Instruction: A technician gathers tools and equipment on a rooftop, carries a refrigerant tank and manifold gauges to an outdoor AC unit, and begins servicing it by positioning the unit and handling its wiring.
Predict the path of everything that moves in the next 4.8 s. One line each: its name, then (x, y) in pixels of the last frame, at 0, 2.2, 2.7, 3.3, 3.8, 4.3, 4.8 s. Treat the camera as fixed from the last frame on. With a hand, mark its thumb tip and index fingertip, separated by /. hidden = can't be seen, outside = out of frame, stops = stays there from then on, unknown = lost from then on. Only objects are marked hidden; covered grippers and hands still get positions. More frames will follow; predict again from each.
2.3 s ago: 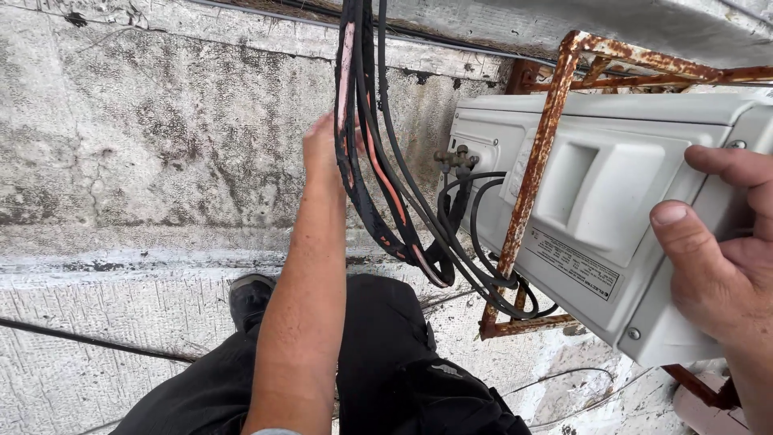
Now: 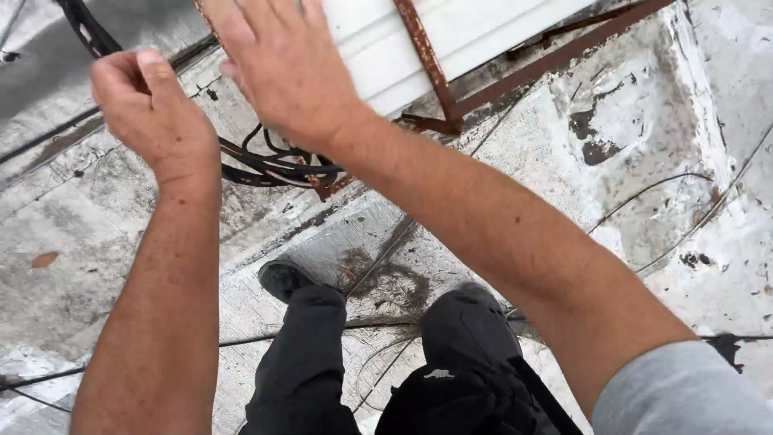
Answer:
white outdoor AC unit in rusty metal cage: (447, 42) hidden hidden (414, 21) (437, 0) (442, 5) (450, 4)

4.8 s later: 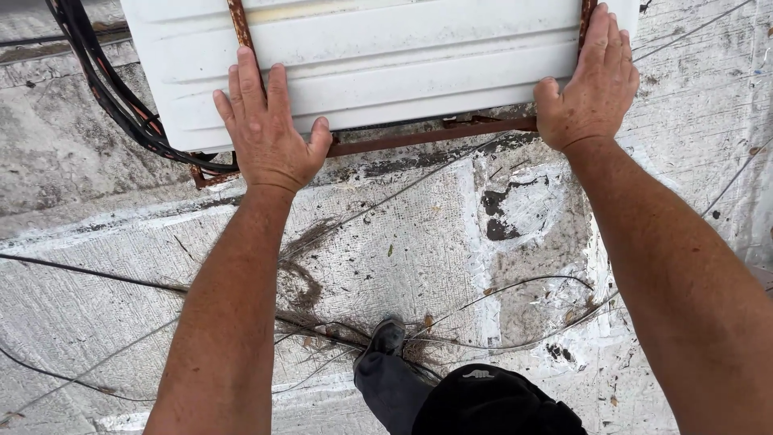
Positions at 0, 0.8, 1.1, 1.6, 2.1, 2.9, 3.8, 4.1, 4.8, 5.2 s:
white outdoor AC unit in rusty metal cage: (380, 58) (382, 58) (382, 58) (394, 30) (394, 16) outside outside outside stops
left hand: (323, 120)/(278, 64) (325, 123)/(277, 62) (323, 124)/(278, 64) (325, 126)/(284, 67) (330, 132)/(287, 65) (319, 86)/(269, 32) outside outside outside outside
right hand: (548, 83)/(605, 8) (548, 81)/(605, 9) (545, 83)/(602, 11) (546, 85)/(608, 2) outside outside outside outside outside outside

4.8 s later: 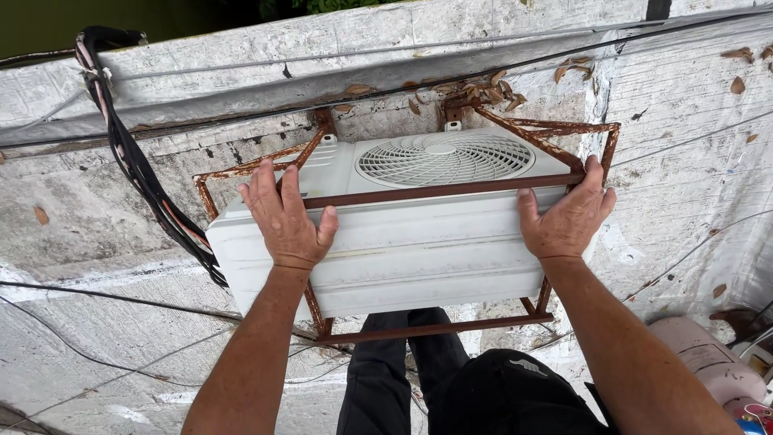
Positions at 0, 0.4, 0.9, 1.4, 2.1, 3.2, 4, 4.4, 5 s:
white outdoor AC unit in rusty metal cage: (405, 230) (404, 233) (397, 236) (393, 233) (400, 232) (448, 248) (536, 238) (553, 233) (555, 231)
left hand: (335, 208)/(294, 168) (329, 207)/(293, 170) (328, 208)/(291, 172) (334, 209)/(293, 168) (335, 208)/(295, 167) (357, 215)/(307, 176) (554, 233)/(540, 198) (559, 235)/(545, 201) (562, 236)/(544, 201)
right hand: (525, 190)/(593, 161) (524, 190)/(593, 165) (522, 189)/(592, 166) (522, 187)/(593, 160) (524, 185)/(594, 159) (527, 185)/(596, 160) (636, 252)/(652, 231) (588, 250)/(599, 236) (580, 231)/(594, 207)

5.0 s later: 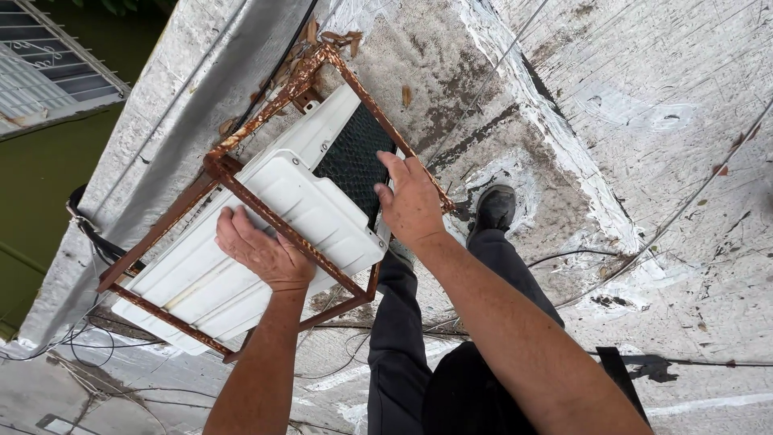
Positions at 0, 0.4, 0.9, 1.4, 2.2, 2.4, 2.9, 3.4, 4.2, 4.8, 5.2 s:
white outdoor AC unit in rusty metal cage: (278, 224) (272, 218) (275, 217) (275, 217) (271, 215) (270, 216) (289, 210) (308, 212) stops
right hand: (380, 185)/(380, 151) (367, 167)/(368, 166) (437, 150)/(453, 132) (430, 173)/(434, 153) (414, 177)/(420, 158) (409, 178)/(418, 158) (411, 186)/(428, 162) (415, 178)/(425, 165) (433, 225)/(462, 202) (347, 280)/(362, 268) (342, 285)/(352, 274)

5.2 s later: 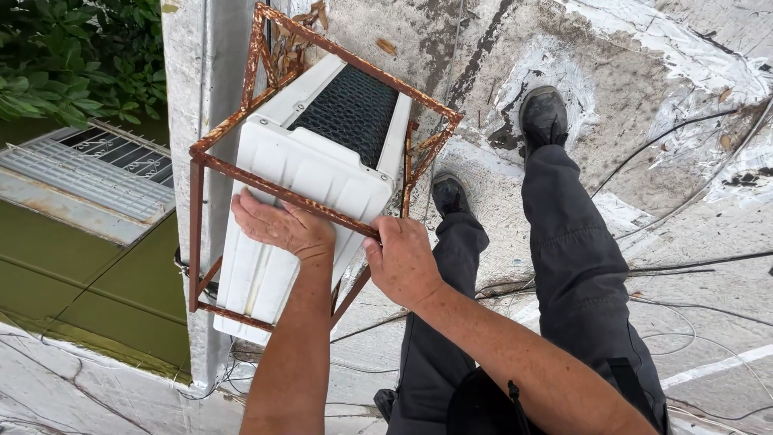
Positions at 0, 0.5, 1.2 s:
right hand: (368, 242)/(375, 228) (392, 166)/(400, 155) (404, 126)/(437, 91)

